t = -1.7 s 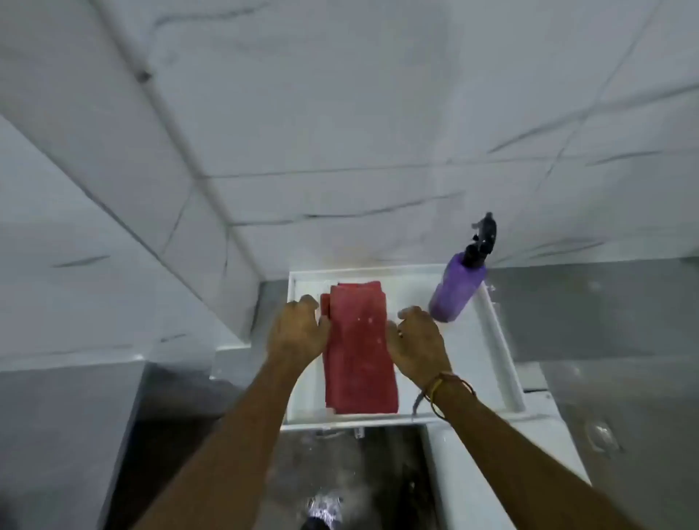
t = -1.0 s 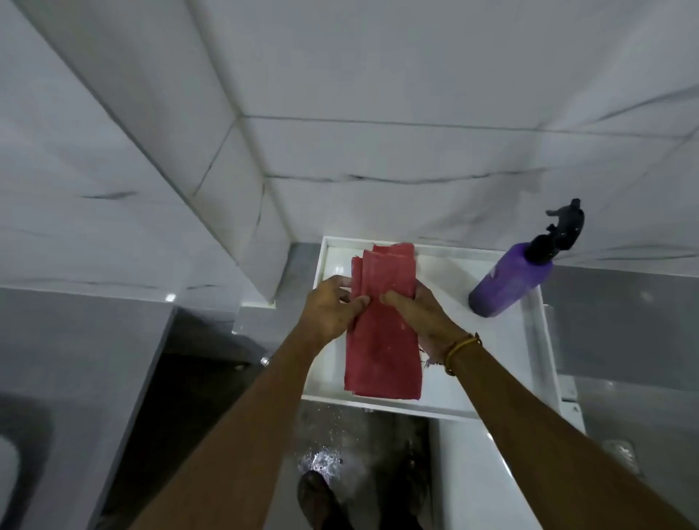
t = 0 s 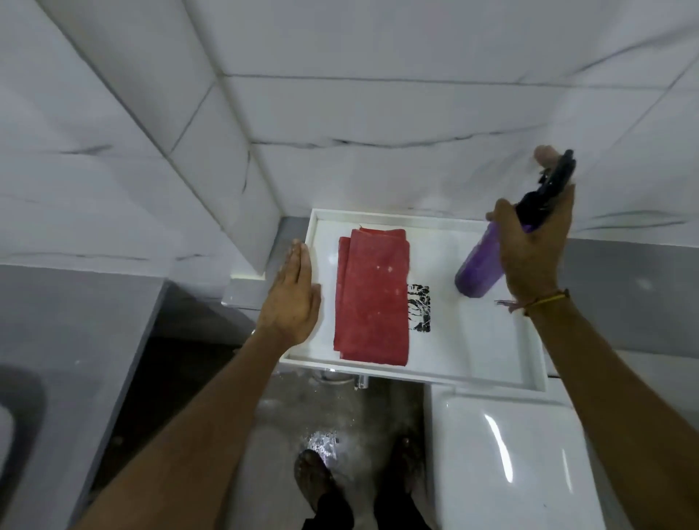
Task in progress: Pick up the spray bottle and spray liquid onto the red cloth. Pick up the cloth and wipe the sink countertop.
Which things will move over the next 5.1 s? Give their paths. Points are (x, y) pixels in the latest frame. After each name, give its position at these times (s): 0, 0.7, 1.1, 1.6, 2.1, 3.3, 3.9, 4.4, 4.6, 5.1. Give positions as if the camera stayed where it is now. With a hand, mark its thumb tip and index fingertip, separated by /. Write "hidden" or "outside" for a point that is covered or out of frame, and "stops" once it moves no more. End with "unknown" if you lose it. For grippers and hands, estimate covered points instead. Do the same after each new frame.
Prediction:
red folded cloth: (372, 296) (372, 296) (372, 296) (372, 296) (372, 296) (372, 296) (372, 296) (372, 296) (369, 292) (337, 277)
purple spray bottle: (502, 243) (400, 396) (400, 392) (399, 393) (393, 410) (490, 240) (501, 242) stops
left hand: (320, 283)/(301, 246) (322, 281)/(302, 246) (321, 281)/(299, 245) (320, 281)/(300, 246) (320, 281)/(300, 245) (324, 283)/(304, 245) (324, 283)/(302, 245) (324, 283)/(301, 245) (323, 282)/(301, 245) (292, 279)/(278, 239)
right hand: (500, 205)/(543, 158) (379, 305)/(375, 313) (374, 303)/(371, 310) (370, 303)/(367, 307) (363, 318)/(355, 339) (499, 186)/(523, 159) (437, 270)/(458, 262) (377, 261)/(403, 266) (371, 259)/(378, 267) (353, 259)/(341, 250)

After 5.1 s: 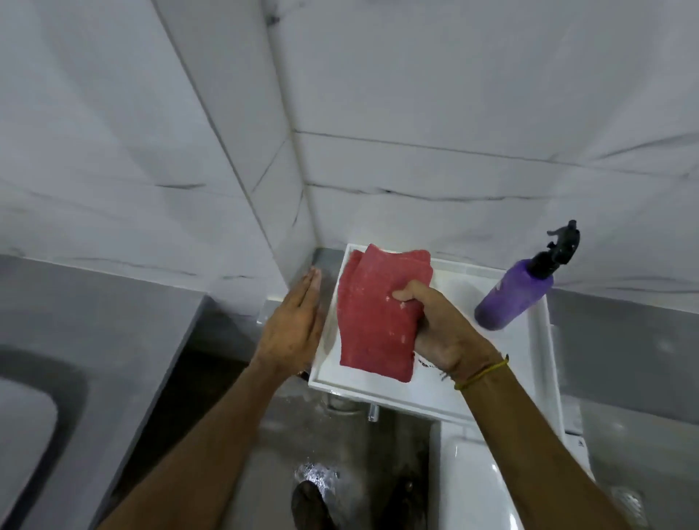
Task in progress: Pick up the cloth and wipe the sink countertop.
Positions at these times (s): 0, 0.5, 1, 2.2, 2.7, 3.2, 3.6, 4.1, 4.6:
red folded cloth: (381, 313) (161, 365) (7, 371) (69, 311) (33, 310) (92, 341) (53, 328) (66, 323) (86, 325)
left hand: (328, 307)/(319, 269) (95, 371)/(80, 338) outside outside outside outside outside outside outside
right hand: (389, 296)/(380, 286) (206, 318)/(198, 306) (94, 316)/(75, 310) (68, 342)/(61, 306) (24, 342)/(24, 306) (94, 379)/(91, 345) (31, 357)/(34, 321) (61, 351)/(59, 315) (89, 351)/(84, 316)

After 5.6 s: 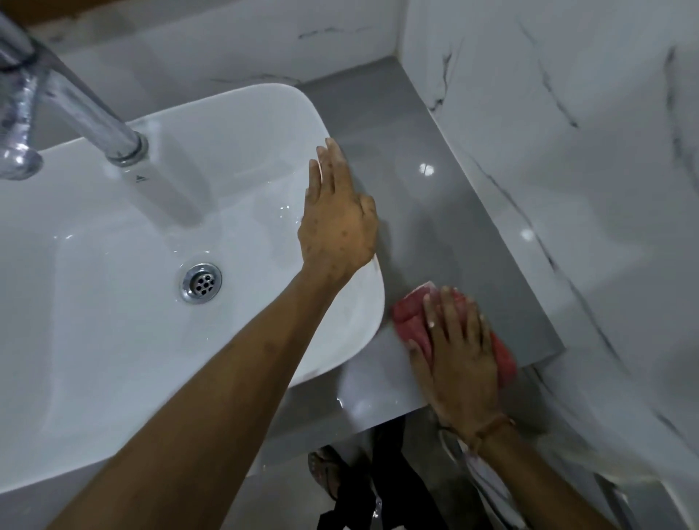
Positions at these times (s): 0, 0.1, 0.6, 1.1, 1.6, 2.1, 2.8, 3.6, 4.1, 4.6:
red folded cloth: (453, 341) (454, 359) (347, 436) (358, 409) (105, 503) (56, 521) outside (15, 423) outside (1, 506)
left hand: (359, 190)/(330, 140) (358, 191)/(329, 141) (327, 451)/(343, 418) (380, 415)/(336, 376) (124, 503)/(86, 469) (69, 514)/(42, 485) outside (53, 388)/(11, 356) outside (3, 472)/outside
right hand: (410, 345)/(436, 299) (403, 339)/(435, 297) (419, 386)/(432, 333) (279, 348)/(296, 285) (181, 404)/(213, 336) outside outside outside outside outside

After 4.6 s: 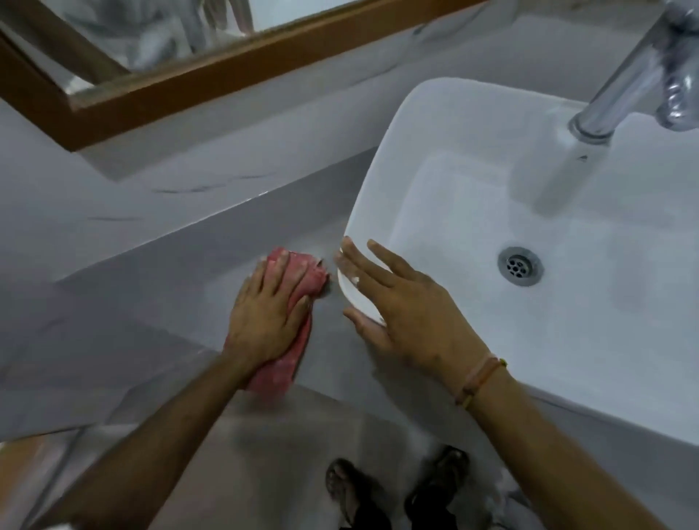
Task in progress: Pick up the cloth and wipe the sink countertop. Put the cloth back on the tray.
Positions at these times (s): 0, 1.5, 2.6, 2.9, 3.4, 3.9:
red folded cloth: (284, 319) (305, 282) outside outside outside outside
left hand: (302, 297)/(296, 263) (293, 276)/(266, 278) (466, 444)/(483, 442) outside outside outside
right hand: (345, 308)/(339, 251) (297, 324)/(334, 293) outside outside outside outside

